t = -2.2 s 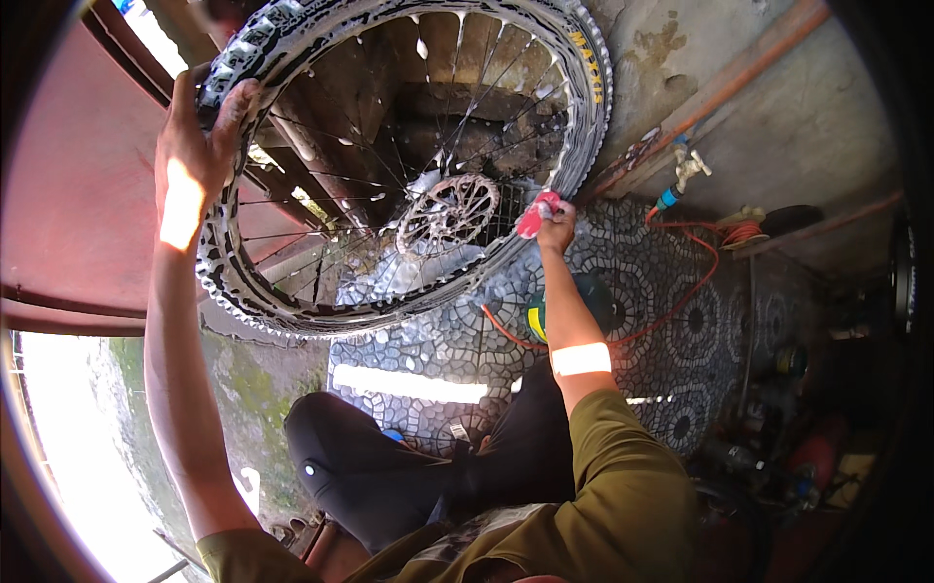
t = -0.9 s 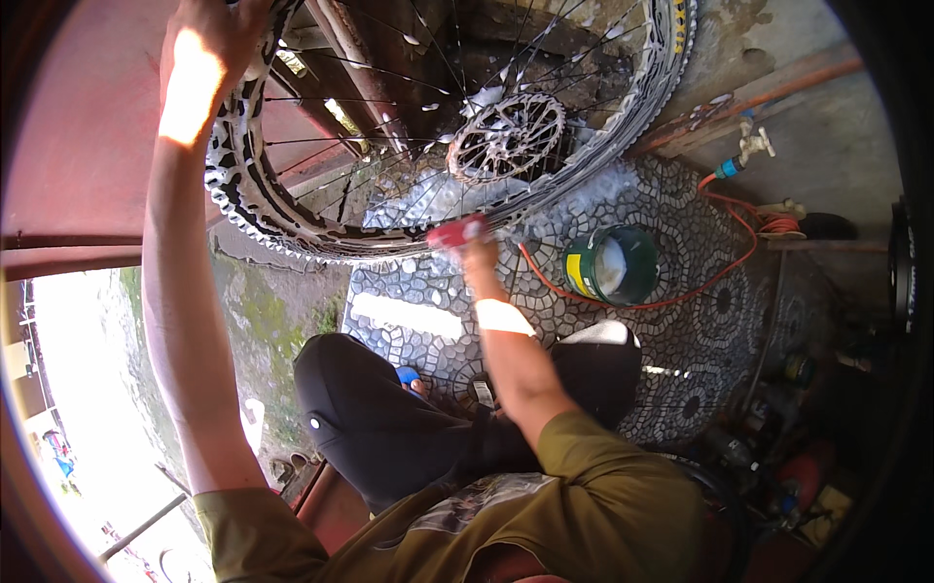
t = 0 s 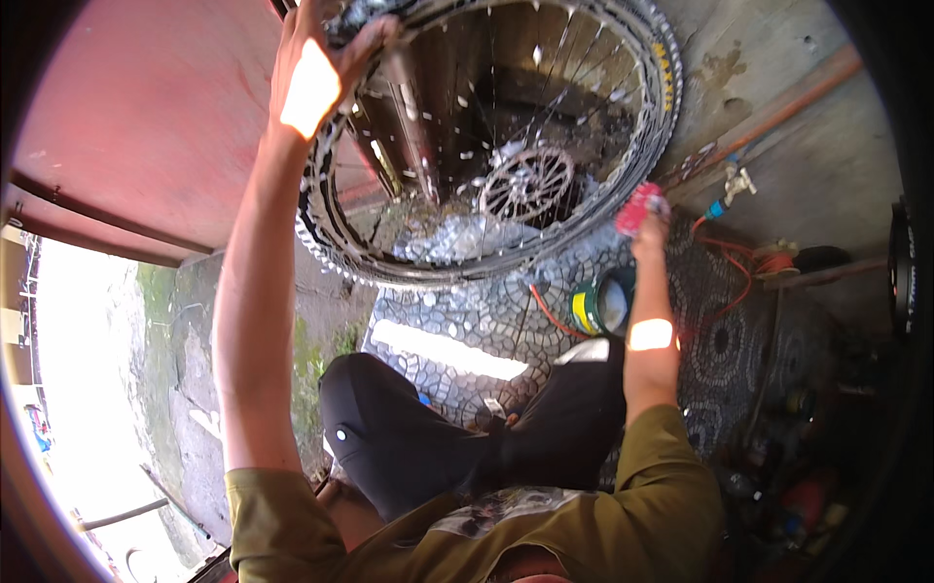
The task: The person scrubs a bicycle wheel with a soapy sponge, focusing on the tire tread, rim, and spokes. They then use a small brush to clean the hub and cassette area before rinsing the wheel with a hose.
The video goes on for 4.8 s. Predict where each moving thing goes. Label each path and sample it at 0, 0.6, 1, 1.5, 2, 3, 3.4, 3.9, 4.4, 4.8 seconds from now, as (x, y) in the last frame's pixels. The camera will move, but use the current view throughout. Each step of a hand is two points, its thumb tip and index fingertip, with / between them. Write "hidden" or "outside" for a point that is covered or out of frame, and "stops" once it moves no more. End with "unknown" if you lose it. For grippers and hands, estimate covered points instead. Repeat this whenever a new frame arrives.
bicycle wheel with knobby tire: (496, 146) (526, 132) (524, 130) (519, 126) (506, 128) (498, 126) stops
red scrub brush: (638, 208) (618, 308) (616, 303) outside outside outside outside outside outside outside
left hand: (393, 24)/outside (363, 137)/(327, 111) outside (402, 66)/(339, 36) (394, 73)/(332, 47) (371, 77)/(318, 53) (371, 76)/(317, 54) (385, 72)/(329, 49) stops
right hand: (668, 204)/(667, 201) (610, 319)/(619, 304) (613, 311)/(621, 292) outside outside outside outside (400, 7)/outside outside outside

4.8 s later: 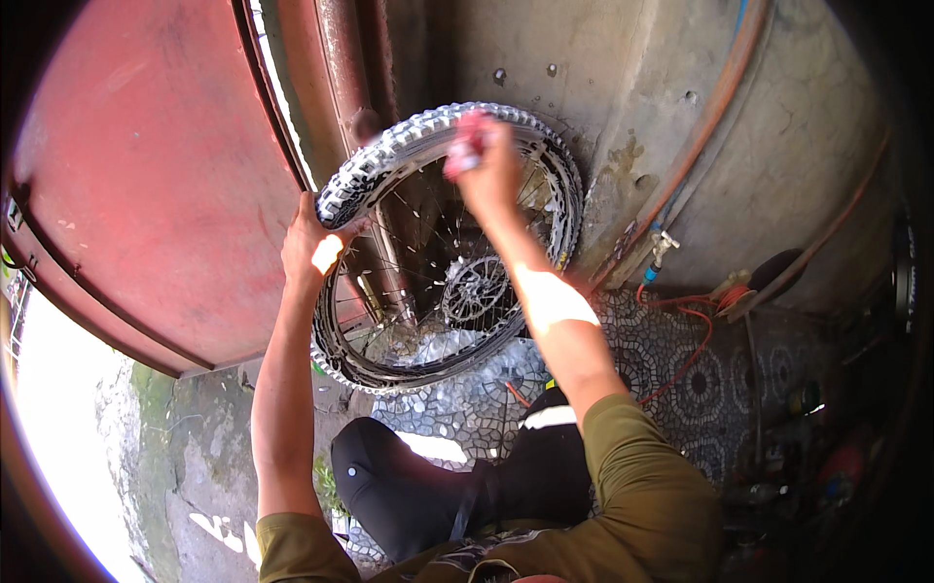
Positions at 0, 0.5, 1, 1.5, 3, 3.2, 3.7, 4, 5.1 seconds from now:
bicycle wheel with knobby tire: (448, 259) (433, 254) (461, 263) (474, 253) (477, 255) (474, 255) (480, 253) (470, 253) (482, 255)
red scrub brush: (467, 144) (558, 189) (592, 282) (586, 221) (598, 274) (583, 382) (568, 400) (571, 387) hidden
left hand: (366, 226)/(319, 204) (334, 353)/(298, 324) (431, 160)/(437, 107) (374, 197)/(329, 166) (379, 187)/(347, 155) (365, 176)/(339, 146) (375, 173)/(356, 151) (353, 174)/(337, 154) (395, 184)/(344, 162)
right hand: (456, 140)/(469, 128) (553, 184)/(574, 172) (590, 283)/(607, 258) (584, 219)/(606, 202) (592, 282)/(615, 262) (580, 381)/(588, 361) (574, 402)/(575, 390) (578, 382)/(580, 377) (581, 388)/(584, 385)

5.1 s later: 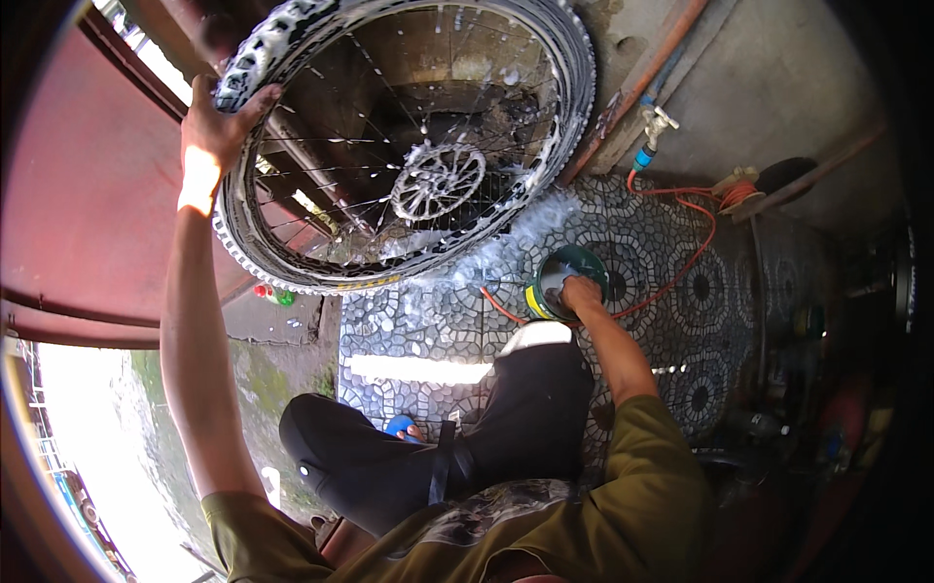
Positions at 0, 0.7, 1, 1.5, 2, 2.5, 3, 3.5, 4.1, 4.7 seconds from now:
bicycle wheel with knobby tire: (409, 150) (461, 175) (454, 163) (459, 151) (475, 143) (461, 151) (439, 162) (439, 166) (539, 124) (539, 124)
yellow-green sponge: hidden (529, 199) (501, 183) (507, 179) (517, 178) (604, 238) (563, 299) stops
left hand: (275, 91)/(222, 87) (352, 233)/(240, 186) (342, 161)/(246, 133) (382, 98)/(334, 59) (426, 75)/(332, 38) (370, 54)/(285, 13) (372, 55)/outside (499, 217)/(451, 155) (785, 258)/(772, 232) (804, 304)/(784, 286)
right hand: (566, 289)/(570, 286) (534, 220)/(533, 185) (522, 198)/(497, 183) (526, 196)/(499, 173) (531, 190)/(518, 182) (599, 247)/(604, 223) (673, 427)/(675, 411) (743, 514)/(743, 503) unknown

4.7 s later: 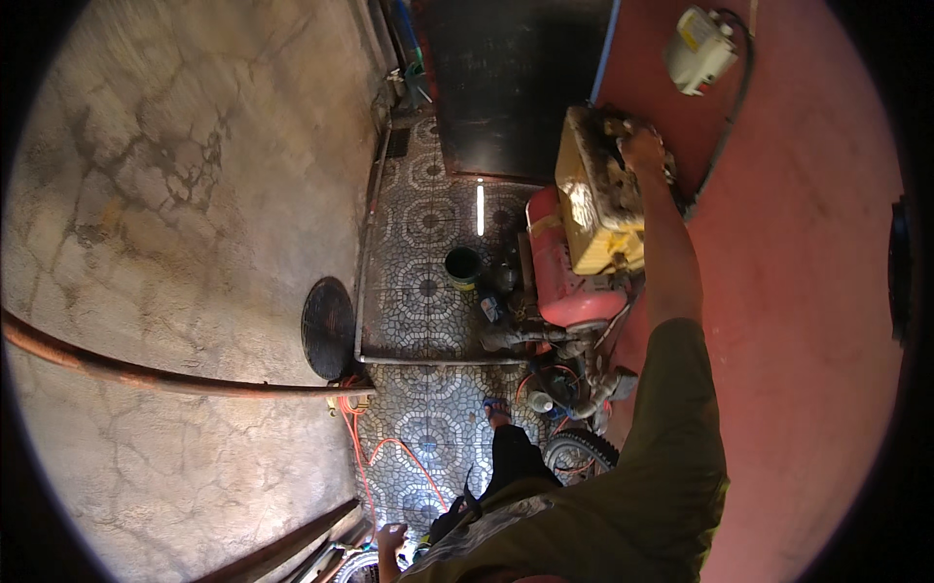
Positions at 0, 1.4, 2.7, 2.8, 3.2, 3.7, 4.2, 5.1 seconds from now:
bicycle wheel with knobby tire: (358, 568) (358, 568) outside outside outside outside outside (356, 572)
worn yellow sponge: (625, 134) (409, 581) (436, 568) (439, 563) (423, 568) (402, 572) (383, 576) outside
left hand: (411, 521)/(403, 523) outside outside outside outside outside outside outside
right hand: (621, 135)/(628, 120) (411, 575)/(395, 572) (439, 568)/(427, 567) (440, 564)/(429, 563) (445, 532)/(438, 528) (442, 531)/(439, 526) (384, 575)/(375, 578) outside

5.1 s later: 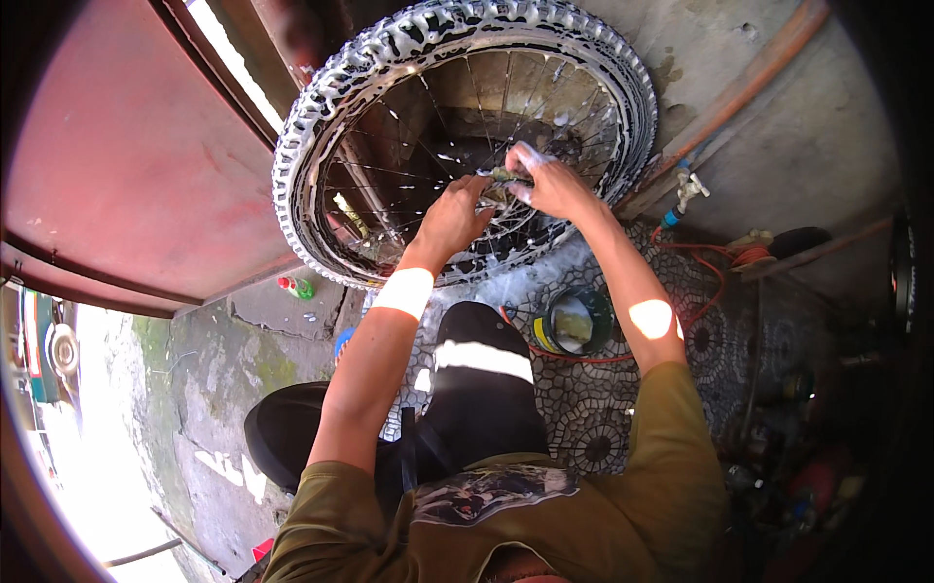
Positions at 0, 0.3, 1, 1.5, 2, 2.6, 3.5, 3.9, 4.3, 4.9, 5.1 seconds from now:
bicycle wheel with knobby tire: (467, 153) (468, 154) (471, 159) (473, 159) (473, 159) (464, 156) (443, 160) (456, 165) (460, 166) (451, 163) (451, 164)
yellow-green sponge: (574, 325) (574, 325) (574, 325) (574, 325) (574, 325) (574, 325) (574, 325) (574, 325) (573, 318) (594, 232) (508, 151)
worn yellow sponge: (509, 176) (505, 188) (509, 194) (513, 192) (509, 191) (494, 184) (490, 187) (493, 196) (501, 189) stops
left hand: (490, 212)/(488, 181) (489, 209)/(482, 186) (483, 214)/(481, 200) (487, 211)/(484, 204) (481, 211)/(477, 198) (334, 236)/(313, 225) (463, 215)/(455, 184) (478, 215)/(475, 198) (468, 212)/(476, 187) (461, 214)/(472, 191) (467, 212)/(467, 189)
right hand: (515, 190)/(516, 167) (508, 198)/(500, 176) (519, 209)/(504, 189) (519, 203)/(510, 188) (520, 199)/(520, 190) (522, 187)/(511, 183) (500, 200)/(492, 180) (499, 205)/(494, 179) (571, 319)/(575, 317) (589, 248)/(586, 220) (516, 168)/(509, 137)

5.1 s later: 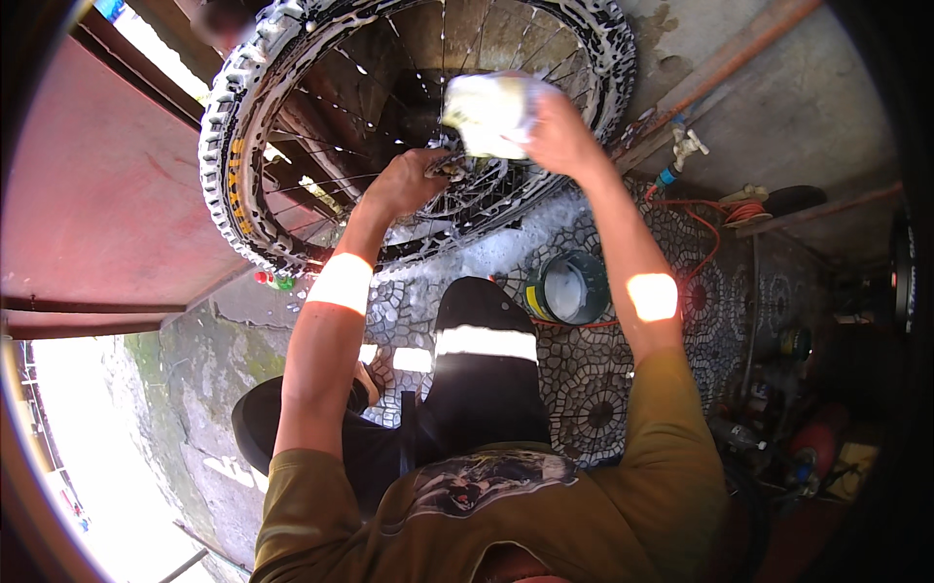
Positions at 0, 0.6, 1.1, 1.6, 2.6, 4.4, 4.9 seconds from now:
bicycle wheel with knobby tire: (423, 131) (423, 130) (422, 132) (427, 129) (426, 125) (404, 146) (424, 127)
yellow-green sponge: (489, 115) (483, 125) (562, 294) stops
left hand: (446, 184)/(444, 157) (444, 179)/(440, 157) (443, 183)/(443, 165) (437, 183)/(443, 169) (460, 181)/(450, 147) (424, 2)/outside (436, 183)/(427, 152)
right hand: (499, 132)/(488, 98) (491, 124)/(482, 103) (542, 213)/(550, 179) (493, 177)/(489, 150) (487, 159)/(480, 146) (500, 146)/(492, 118) (496, 148)/(485, 129)

